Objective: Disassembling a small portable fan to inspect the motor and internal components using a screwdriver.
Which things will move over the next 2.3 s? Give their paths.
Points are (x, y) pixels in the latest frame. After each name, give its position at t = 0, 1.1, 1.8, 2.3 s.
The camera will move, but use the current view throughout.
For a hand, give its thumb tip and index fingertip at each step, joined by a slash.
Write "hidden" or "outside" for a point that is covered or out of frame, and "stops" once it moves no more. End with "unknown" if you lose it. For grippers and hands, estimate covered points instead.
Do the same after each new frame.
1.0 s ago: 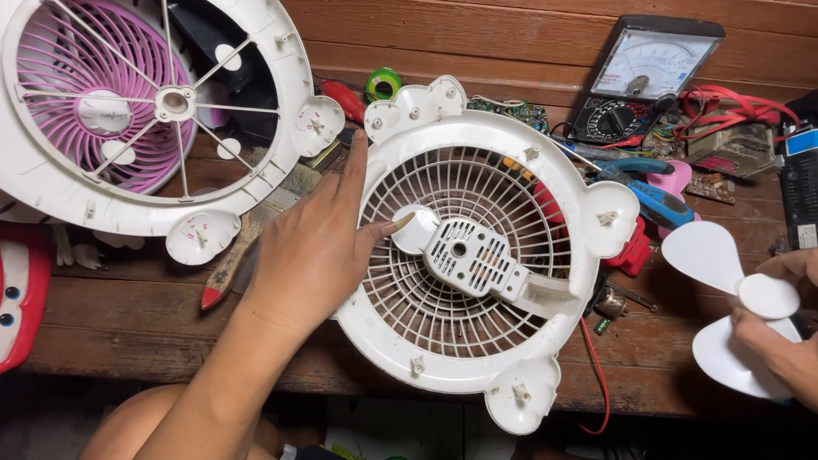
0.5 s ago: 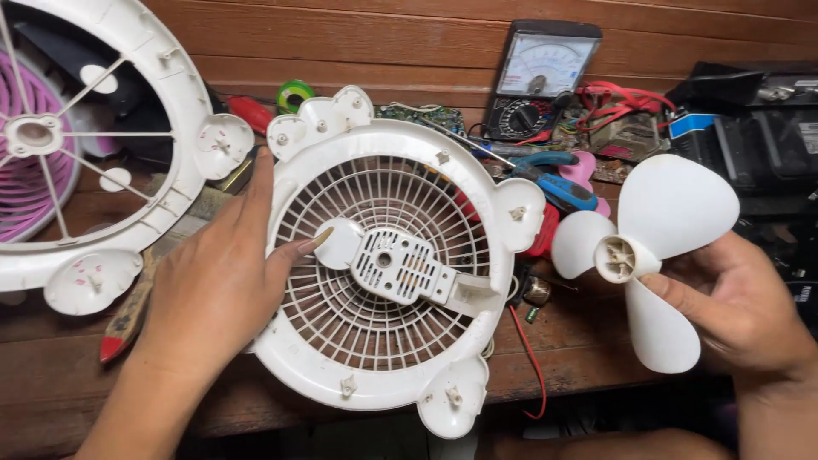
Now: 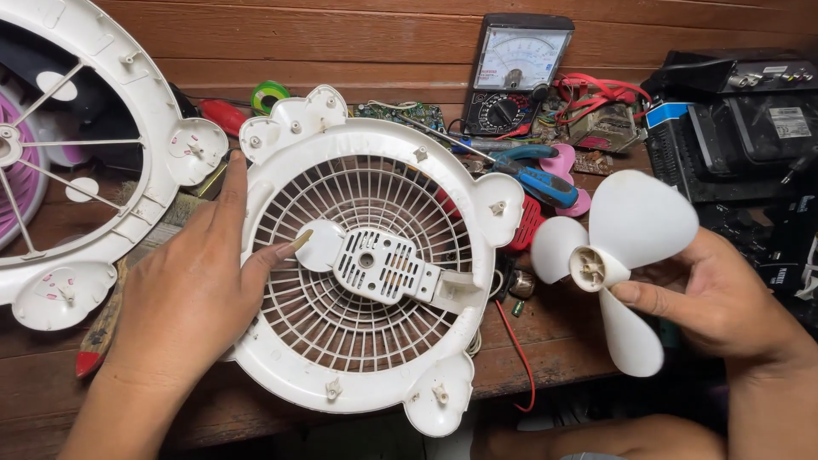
white three-blade fan propeller: (601, 266) (588, 279) (578, 303) (578, 303)
white round fan grille with motor mount: (366, 262) (351, 258) (348, 256) (357, 256)
left hand: (293, 251)/(236, 147) (252, 236)/(223, 162) (244, 236)/(220, 161) (251, 231)/(226, 158)
right hand: (619, 290)/(610, 240) (580, 290)/(618, 255) (525, 232)/(545, 212) (477, 214)/(491, 177)

